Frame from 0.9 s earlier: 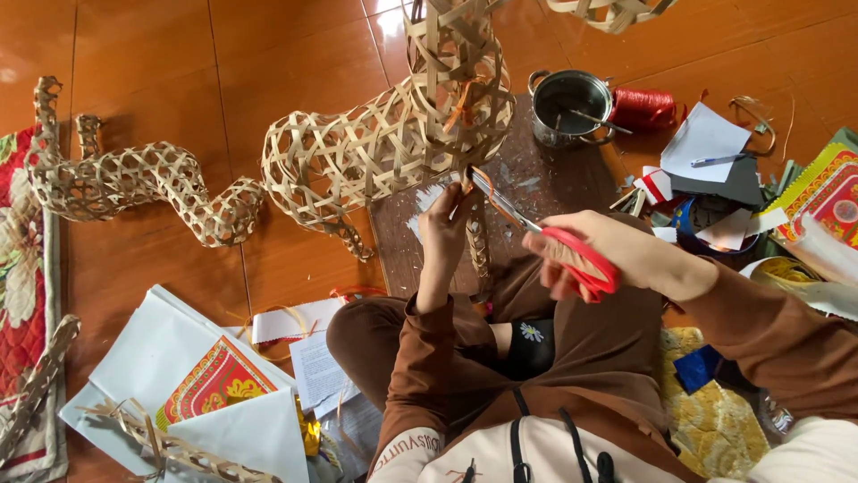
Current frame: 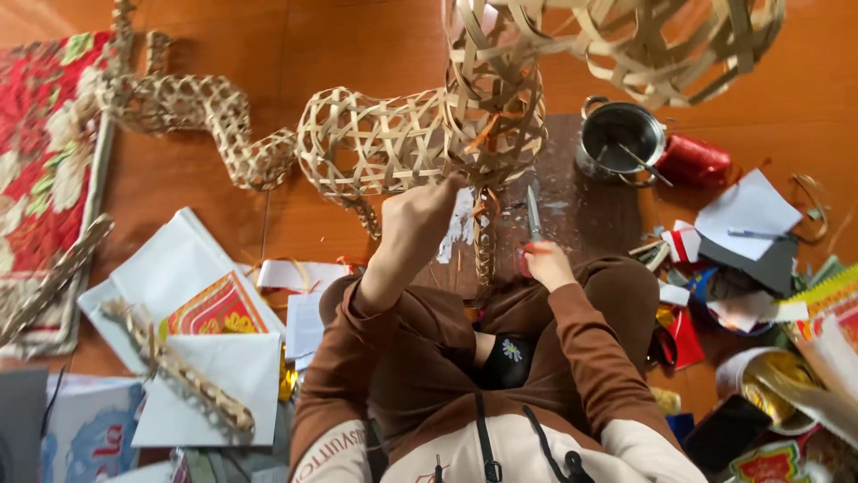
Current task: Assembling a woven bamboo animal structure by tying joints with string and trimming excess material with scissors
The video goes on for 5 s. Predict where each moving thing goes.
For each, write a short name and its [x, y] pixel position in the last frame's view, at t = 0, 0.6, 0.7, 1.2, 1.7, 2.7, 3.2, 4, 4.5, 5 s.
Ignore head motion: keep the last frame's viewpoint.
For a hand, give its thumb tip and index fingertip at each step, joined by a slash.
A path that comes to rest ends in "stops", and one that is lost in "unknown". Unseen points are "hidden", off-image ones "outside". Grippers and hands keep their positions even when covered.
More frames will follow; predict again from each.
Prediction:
red-handled scissors: [534, 235] [512, 262] [512, 262] [512, 262] [512, 262] [512, 262] [512, 262] [512, 262] hidden hidden
orange tying string: [505, 237] [521, 262] [523, 261] [515, 269] [463, 217] [451, 224] [465, 217] [472, 211] [476, 215] [482, 211]
left hand: [448, 183]/[459, 180] [437, 203]/[431, 204] [434, 202]/[434, 204] [440, 209]/[436, 211] [436, 205]/[432, 210] [426, 213]/[436, 211] [446, 214]/[449, 212] [452, 232]/[462, 232] [457, 202]/[463, 205] [474, 209]/[472, 213]
right hand: [521, 250]/[532, 249] [453, 220]/[458, 205] [472, 220]/[464, 206] [466, 219]/[465, 224] [466, 224]/[472, 236] [476, 234]/[484, 229] [483, 232]/[495, 227] [463, 210]/[465, 203] [497, 210]/[493, 207] [494, 216]/[498, 213]

